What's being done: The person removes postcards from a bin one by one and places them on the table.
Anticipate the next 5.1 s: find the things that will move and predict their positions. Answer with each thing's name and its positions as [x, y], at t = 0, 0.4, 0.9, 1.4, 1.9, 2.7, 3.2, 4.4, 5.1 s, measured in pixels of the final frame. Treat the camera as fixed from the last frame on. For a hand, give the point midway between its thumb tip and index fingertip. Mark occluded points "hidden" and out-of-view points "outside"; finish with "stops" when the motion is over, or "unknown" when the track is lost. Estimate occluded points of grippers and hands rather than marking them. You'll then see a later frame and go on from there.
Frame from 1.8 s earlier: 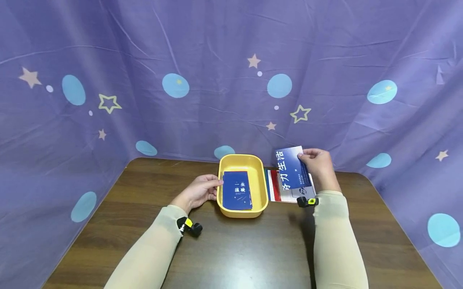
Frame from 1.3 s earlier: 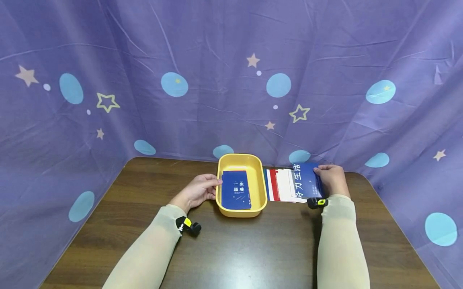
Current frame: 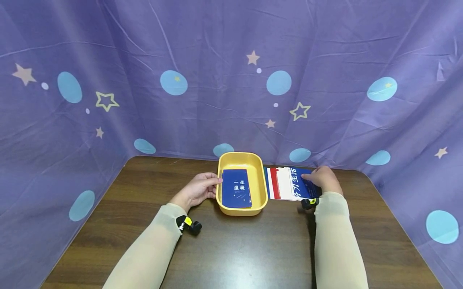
blue postcard with large white 努力生活 text: [305, 183] [295, 184] stops
blue postcard with small 一生温暖 text: [237, 188] [237, 188] [237, 188] [237, 188] [236, 188] [237, 186] [246, 180] [303, 171] [308, 181]
right hand: [303, 178] [291, 163] [260, 163] [236, 170] [233, 177] [236, 174] [241, 166] [304, 164] [311, 176]

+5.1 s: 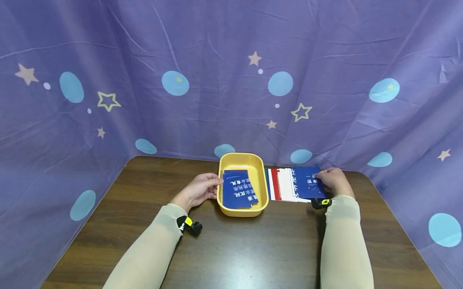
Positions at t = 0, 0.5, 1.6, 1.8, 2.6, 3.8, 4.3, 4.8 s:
blue postcard with several lines of white text: [239, 189] [239, 189] [239, 189] [239, 189] [237, 190] [239, 185] [254, 174] [276, 168]
right hand: [313, 178] [310, 182] [289, 163] [277, 162] [237, 174] [238, 172] [251, 161] [274, 158]

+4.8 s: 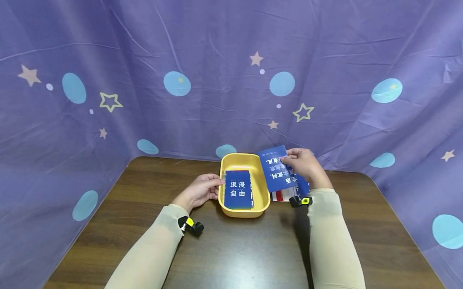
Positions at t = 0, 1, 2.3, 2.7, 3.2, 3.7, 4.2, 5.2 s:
blue postcard with several lines of white text: [278, 169] [317, 178] [310, 185] [310, 185] [307, 188] stops
right hand: [276, 158] [318, 170] [310, 180] [310, 181] [307, 168] [277, 158] [245, 163] [238, 182]

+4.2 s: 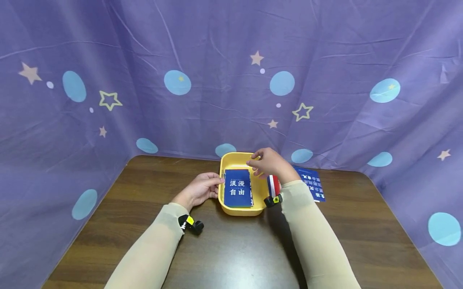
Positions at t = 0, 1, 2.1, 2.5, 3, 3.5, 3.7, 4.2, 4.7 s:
blue postcard with 浪漫自由 text: [237, 188] [238, 188] [254, 167] [279, 162] [316, 169] [315, 178] [315, 181] [312, 183] [312, 184]
right hand: [244, 162] [237, 181] [253, 160] [277, 153] [315, 158] [317, 171] [316, 173] [312, 177] [310, 176]

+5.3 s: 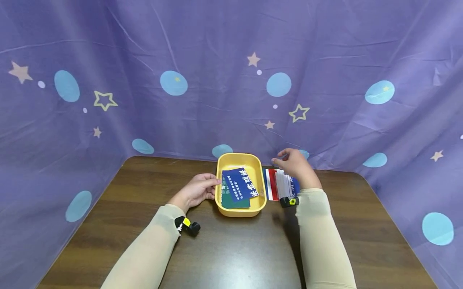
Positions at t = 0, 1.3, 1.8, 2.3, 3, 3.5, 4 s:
blue postcard with bold headline and two small text lines: [240, 185] [239, 185] [239, 181] [246, 173] [268, 167] [302, 167] [315, 177]
right hand: [271, 160] [233, 178] [238, 170] [241, 162] [265, 159] [301, 156] [317, 168]

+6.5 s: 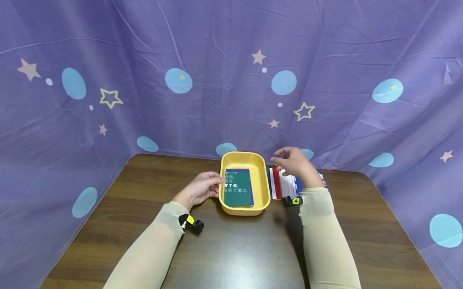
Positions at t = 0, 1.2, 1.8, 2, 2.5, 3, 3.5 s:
green postcard with white text: [237, 188] [238, 189] [243, 184] [245, 181] [253, 171] [278, 166] [309, 168]
right hand: [268, 159] [231, 181] [239, 169] [240, 165] [248, 158] [278, 155] [309, 156]

